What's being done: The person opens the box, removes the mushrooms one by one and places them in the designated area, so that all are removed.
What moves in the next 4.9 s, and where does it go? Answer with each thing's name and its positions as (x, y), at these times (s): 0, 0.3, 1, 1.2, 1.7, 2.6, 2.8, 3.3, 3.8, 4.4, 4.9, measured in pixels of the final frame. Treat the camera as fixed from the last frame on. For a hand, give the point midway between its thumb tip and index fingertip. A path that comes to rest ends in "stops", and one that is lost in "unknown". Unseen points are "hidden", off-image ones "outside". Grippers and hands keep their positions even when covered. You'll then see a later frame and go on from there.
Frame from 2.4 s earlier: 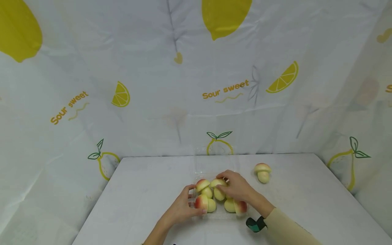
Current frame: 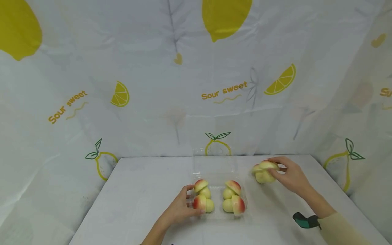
yellow toy mushroom with reddish cap: (269, 171) (273, 170) (280, 173) (279, 175) stops
right hand: (273, 166) (279, 164) (285, 167) (285, 169) (284, 170) (283, 167) (280, 167) (272, 167) (261, 169) (246, 178) (239, 183)

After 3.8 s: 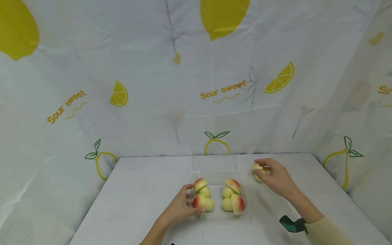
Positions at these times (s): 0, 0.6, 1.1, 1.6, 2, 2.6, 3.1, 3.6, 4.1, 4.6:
yellow toy mushroom with reddish cap: (231, 189) (231, 189) (231, 189) (230, 188) (228, 189) (222, 191) (220, 193) (221, 190) (225, 185) (233, 181)
right hand: (260, 168) (245, 177) (238, 182) (234, 185) (231, 186) (225, 187) (220, 187) (221, 185) (226, 180) (234, 177)

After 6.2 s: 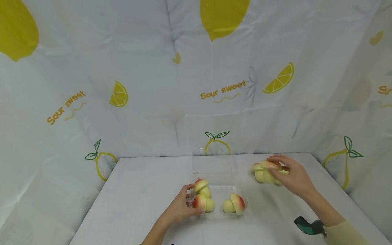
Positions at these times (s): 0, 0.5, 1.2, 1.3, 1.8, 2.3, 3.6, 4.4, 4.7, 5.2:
yellow toy mushroom with reddish cap: (269, 171) (281, 169) (293, 170) (294, 170) (296, 173) (298, 177) (299, 180) stops
right hand: (273, 165) (284, 163) (298, 163) (299, 163) (301, 166) (303, 170) (305, 174) (307, 175) (304, 175) (296, 174)

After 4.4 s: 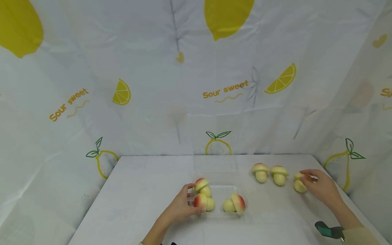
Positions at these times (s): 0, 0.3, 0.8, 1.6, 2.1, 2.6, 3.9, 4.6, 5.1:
yellow toy mushroom with reddish cap: (235, 203) (235, 203) (235, 203) (235, 203) (235, 203) (235, 203) (233, 204) (227, 205) (224, 203)
right hand: (308, 176) (305, 176) (297, 175) (279, 175) (265, 179) (253, 185) (238, 202) (229, 202) (225, 199)

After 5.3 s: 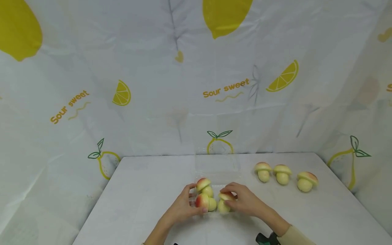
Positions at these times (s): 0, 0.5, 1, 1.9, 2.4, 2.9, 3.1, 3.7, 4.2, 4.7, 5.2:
yellow toy mushroom with reddish cap: (225, 203) (229, 198) (239, 192) (266, 188) (278, 188) (290, 193) (293, 194) stops
right hand: (227, 198) (232, 194) (243, 187) (271, 181) (284, 183) (295, 186) (297, 188) (299, 189) (299, 188) (296, 184) (284, 181)

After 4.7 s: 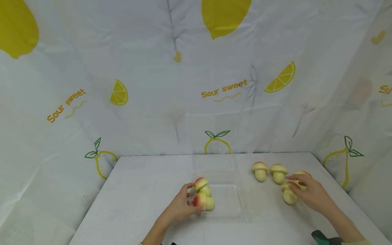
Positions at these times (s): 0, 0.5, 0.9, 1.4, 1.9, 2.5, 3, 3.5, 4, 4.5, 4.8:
right hand: (292, 183) (281, 180) (268, 180) (253, 180) (237, 179) (225, 178) (216, 179) (207, 179) (205, 183) (208, 185) (210, 185)

